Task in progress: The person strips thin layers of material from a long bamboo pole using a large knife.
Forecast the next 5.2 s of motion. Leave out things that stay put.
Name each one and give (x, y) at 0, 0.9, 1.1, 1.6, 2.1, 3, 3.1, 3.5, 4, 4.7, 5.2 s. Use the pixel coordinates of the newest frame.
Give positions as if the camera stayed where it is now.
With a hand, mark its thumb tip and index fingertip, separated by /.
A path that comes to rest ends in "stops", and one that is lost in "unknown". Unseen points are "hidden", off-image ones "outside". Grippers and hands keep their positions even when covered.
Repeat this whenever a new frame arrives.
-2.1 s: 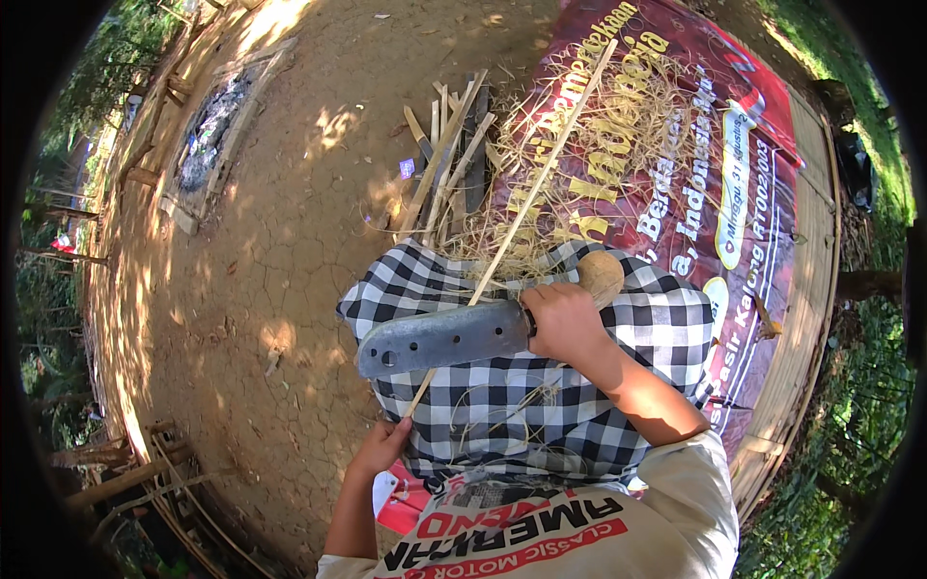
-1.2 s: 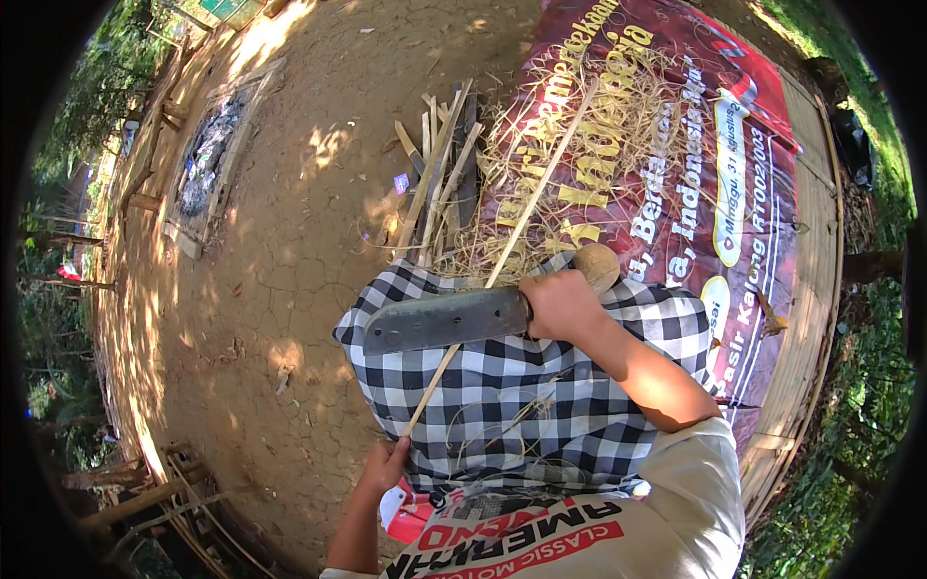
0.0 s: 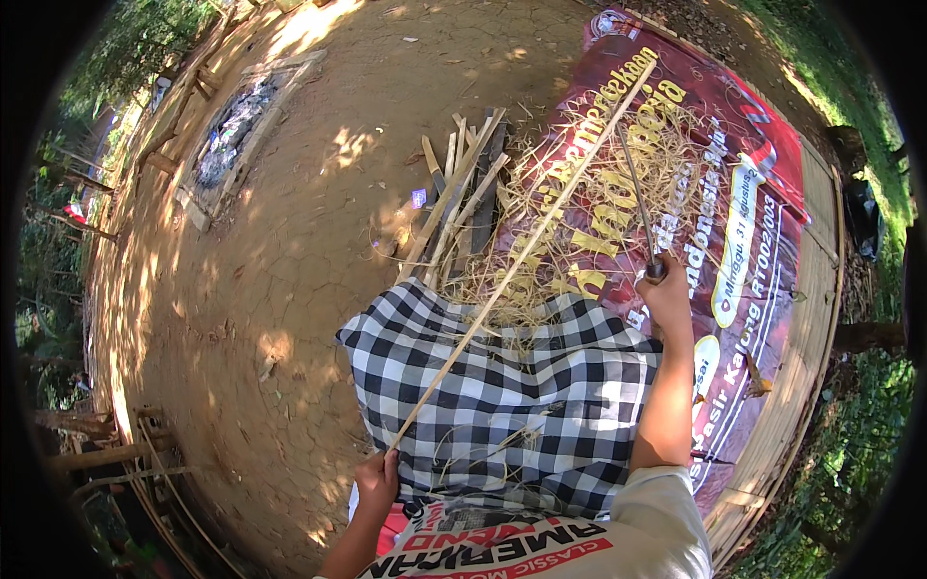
large knife with wooden handle: (643, 217) (558, 264) (544, 273) (569, 259) (543, 293) (554, 283) (542, 300) (547, 293) (545, 291) (547, 289) (506, 341)
long thin bamboo strip: (521, 258) (509, 265) (504, 270) (516, 269) (500, 287) (512, 278) (507, 288) (509, 280) (505, 270) (501, 267) (496, 270)
right hand: (640, 281)/(649, 262) (577, 347)/(564, 323) (578, 351)/(561, 326) (581, 336)/(573, 324) (574, 357)/(563, 345) (576, 358)/(564, 348) (564, 369)/(556, 360) (564, 369)/(553, 354) (563, 369)/(555, 356) (561, 371)/(551, 356) (545, 404)/(537, 392)

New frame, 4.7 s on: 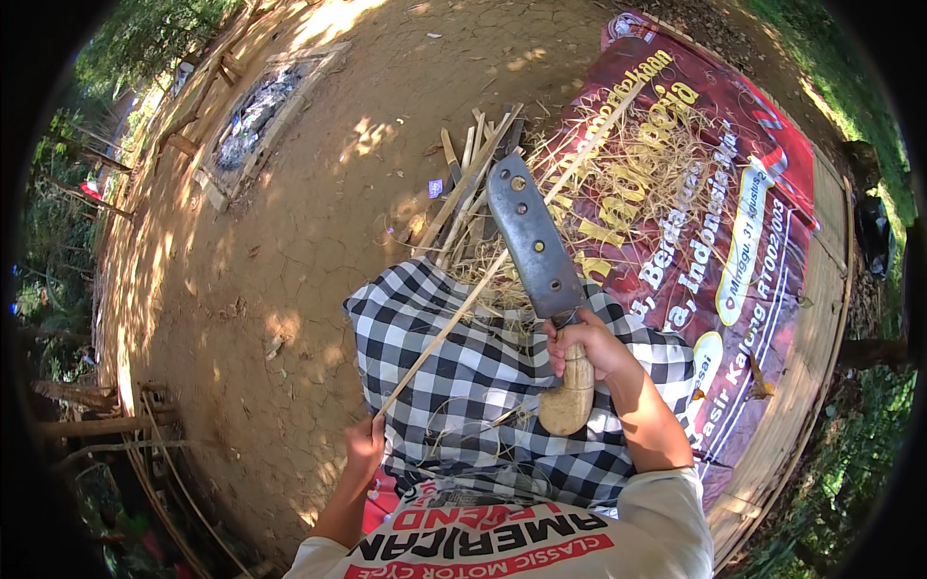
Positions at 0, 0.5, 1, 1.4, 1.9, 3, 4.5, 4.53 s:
large knife with wooden handle: (547, 266) (506, 316) (525, 304) (501, 332) (534, 303) (450, 335) (491, 347) (490, 349)
long thin bamboo strip: (508, 252) (503, 254) (506, 256) (506, 253) (508, 248) (537, 271) (529, 302) (531, 301)
right hand: (558, 348)/(549, 334) (541, 381)/(534, 369) (543, 380)/(536, 368) (527, 400)/(518, 391) (540, 372)/(541, 359) (502, 366)/(507, 343) (504, 407)/(508, 400) (504, 406)/(507, 400)

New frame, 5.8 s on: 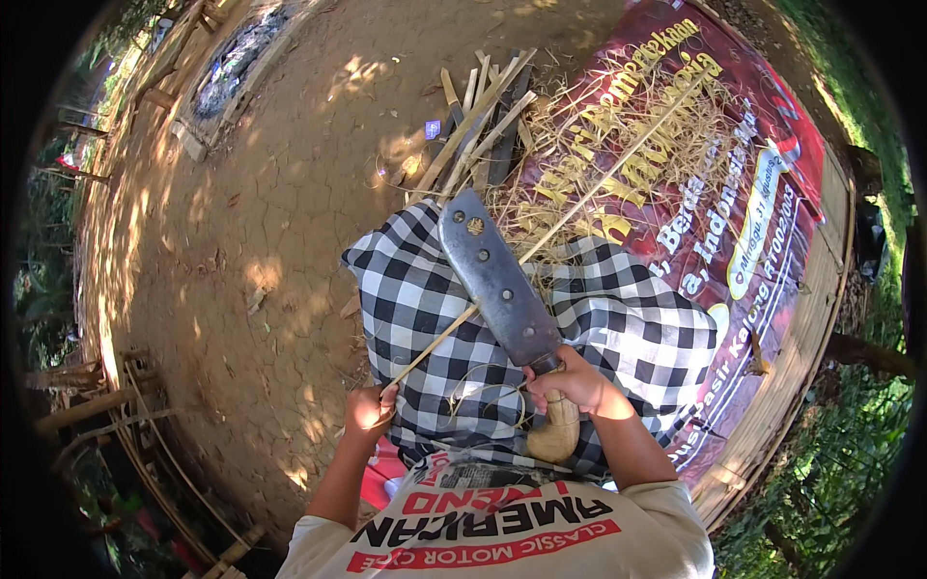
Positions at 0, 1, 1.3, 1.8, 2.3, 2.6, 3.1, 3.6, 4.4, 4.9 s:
large knife with wooden handle: (519, 316) (535, 305) (604, 261) (479, 313) (614, 190) (534, 257) (550, 227) (562, 223) (583, 193) (591, 195)
long thin bamboo strip: (545, 240) (552, 229) (570, 228) (554, 220) (552, 232) (526, 224) (536, 221) (533, 228) (513, 225) (510, 219)
left hand: (398, 385)/(384, 401) (399, 386)/(385, 402) (398, 387)/(385, 403) (393, 386)/(382, 404) (391, 385)/(377, 404) (382, 386)/(370, 405) (379, 377)/(370, 399) (374, 378)/(366, 400) (370, 387)/(362, 408) (367, 396)/(360, 413)
right hand: (531, 390)/(531, 377) (540, 384)/(537, 371) (579, 335)/(584, 329) (540, 332)/(544, 307) (640, 247)/(649, 239) (592, 272)/(599, 264) (606, 255)/(610, 246) (615, 242)/(622, 234) (625, 235)/(632, 228) (640, 227)/(645, 220)

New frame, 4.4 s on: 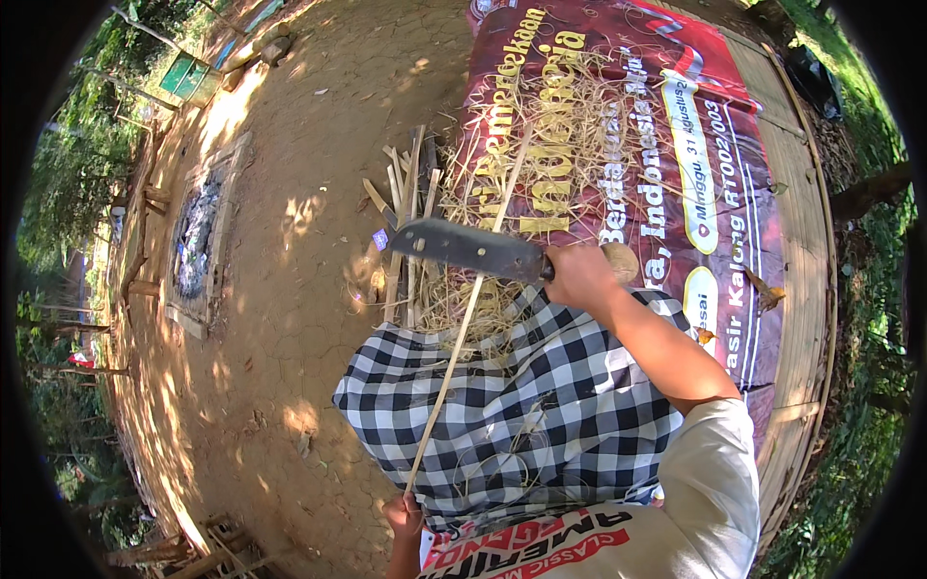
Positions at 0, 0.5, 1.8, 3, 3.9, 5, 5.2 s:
large knife with wooden handle: (498, 256) (505, 255) (631, 154) (518, 225) (504, 281) (484, 305) (490, 300)
long thin bamboo strip: (471, 304) (467, 300) (444, 265) (453, 294) (449, 323) (469, 309) (440, 314)
left hand: (408, 490)/(411, 509) (408, 498)/(411, 513) (406, 494)/(407, 509) (412, 508)/(415, 521) stops
right hand: (555, 271)/(560, 260) (566, 256)/(569, 246) (620, 204)/(625, 210) (567, 264)/(571, 248) (563, 286)/(562, 271) (543, 310)/(543, 291) (545, 295)/(546, 278)

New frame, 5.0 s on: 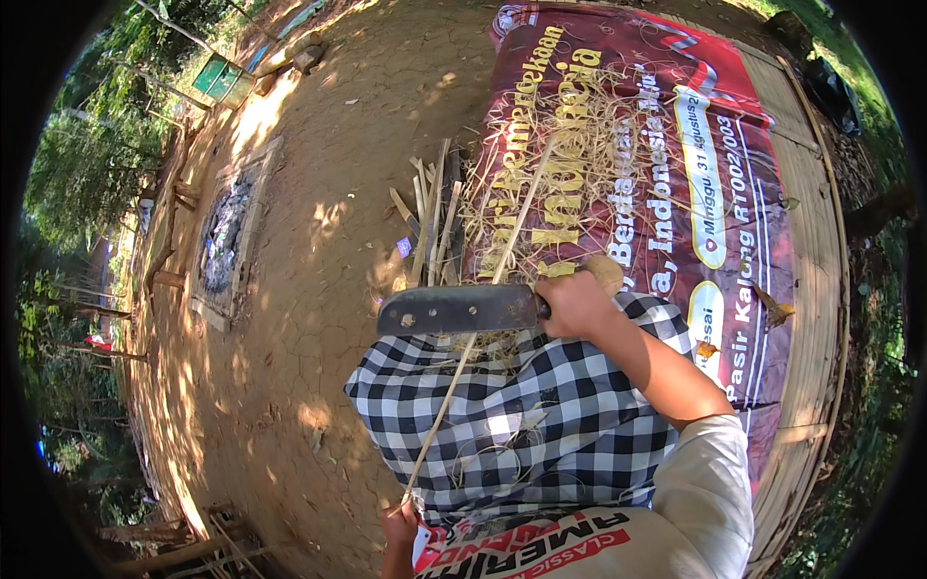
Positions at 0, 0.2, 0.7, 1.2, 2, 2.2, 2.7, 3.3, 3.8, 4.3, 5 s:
large knife with wooden handle: (492, 308) (498, 304) (498, 285) (524, 242) (498, 299) (527, 225) (527, 225) (548, 210) (603, 179) (560, 189) (496, 291)
long thin bamboo strip: (482, 316) (454, 319) (462, 317) (475, 313) (464, 320) (470, 319) (466, 323) (474, 321) (463, 314) (468, 312) (478, 310)
left hand: (406, 502)/(410, 509) (407, 503)/(413, 509) (409, 502)/(408, 511) (401, 500)/(400, 510) (394, 503)/(390, 513) (393, 503)/(391, 514) (390, 506)/(389, 516) (389, 510)/(387, 521) (390, 518)/(389, 526) (411, 494)/(413, 503) (415, 491)/(419, 499)
right hand: (547, 316)/(548, 298) (550, 302)/(551, 285) (551, 294)/(555, 280) (567, 271)/(574, 259) (551, 286)/(555, 274) (570, 262)/(577, 250) (572, 253)/(579, 243) (583, 247)/(587, 233) (603, 231)/(612, 227) (579, 250)/(588, 239) (551, 307)/(547, 284)

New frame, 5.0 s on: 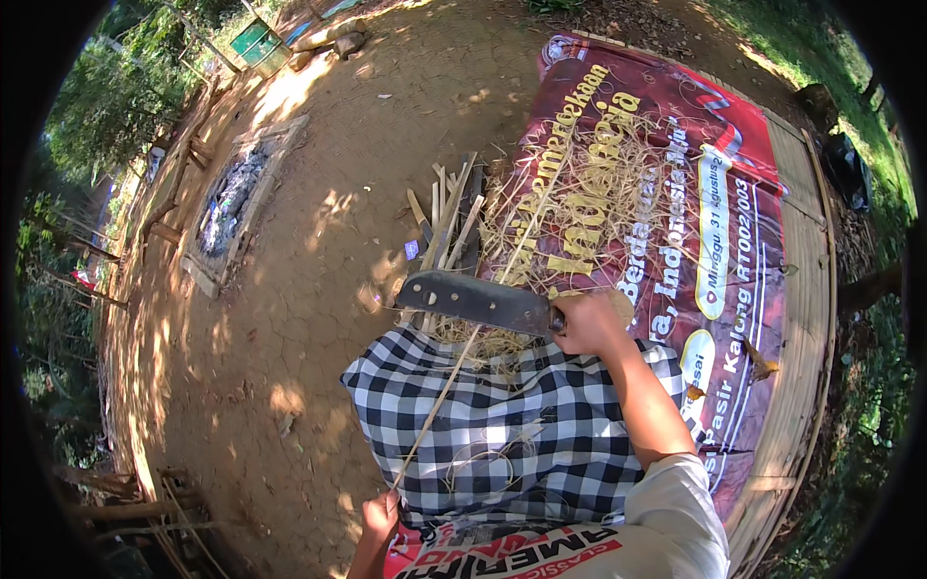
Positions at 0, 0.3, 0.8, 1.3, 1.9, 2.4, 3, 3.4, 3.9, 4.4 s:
large knife with wooden handle: (510, 308) (488, 331) (517, 285) (481, 326) (498, 304) (509, 280) (540, 255) (559, 236) (543, 245) (539, 252)
right hand: (560, 331)/(560, 309) (540, 348)/(544, 328) (558, 309)/(567, 297) (530, 341)/(536, 329) (549, 320)/(556, 310) (553, 310)/(558, 301) (571, 293)/(577, 287) (585, 279)/(592, 276) (580, 282)/(587, 276) (588, 278)/(592, 272)

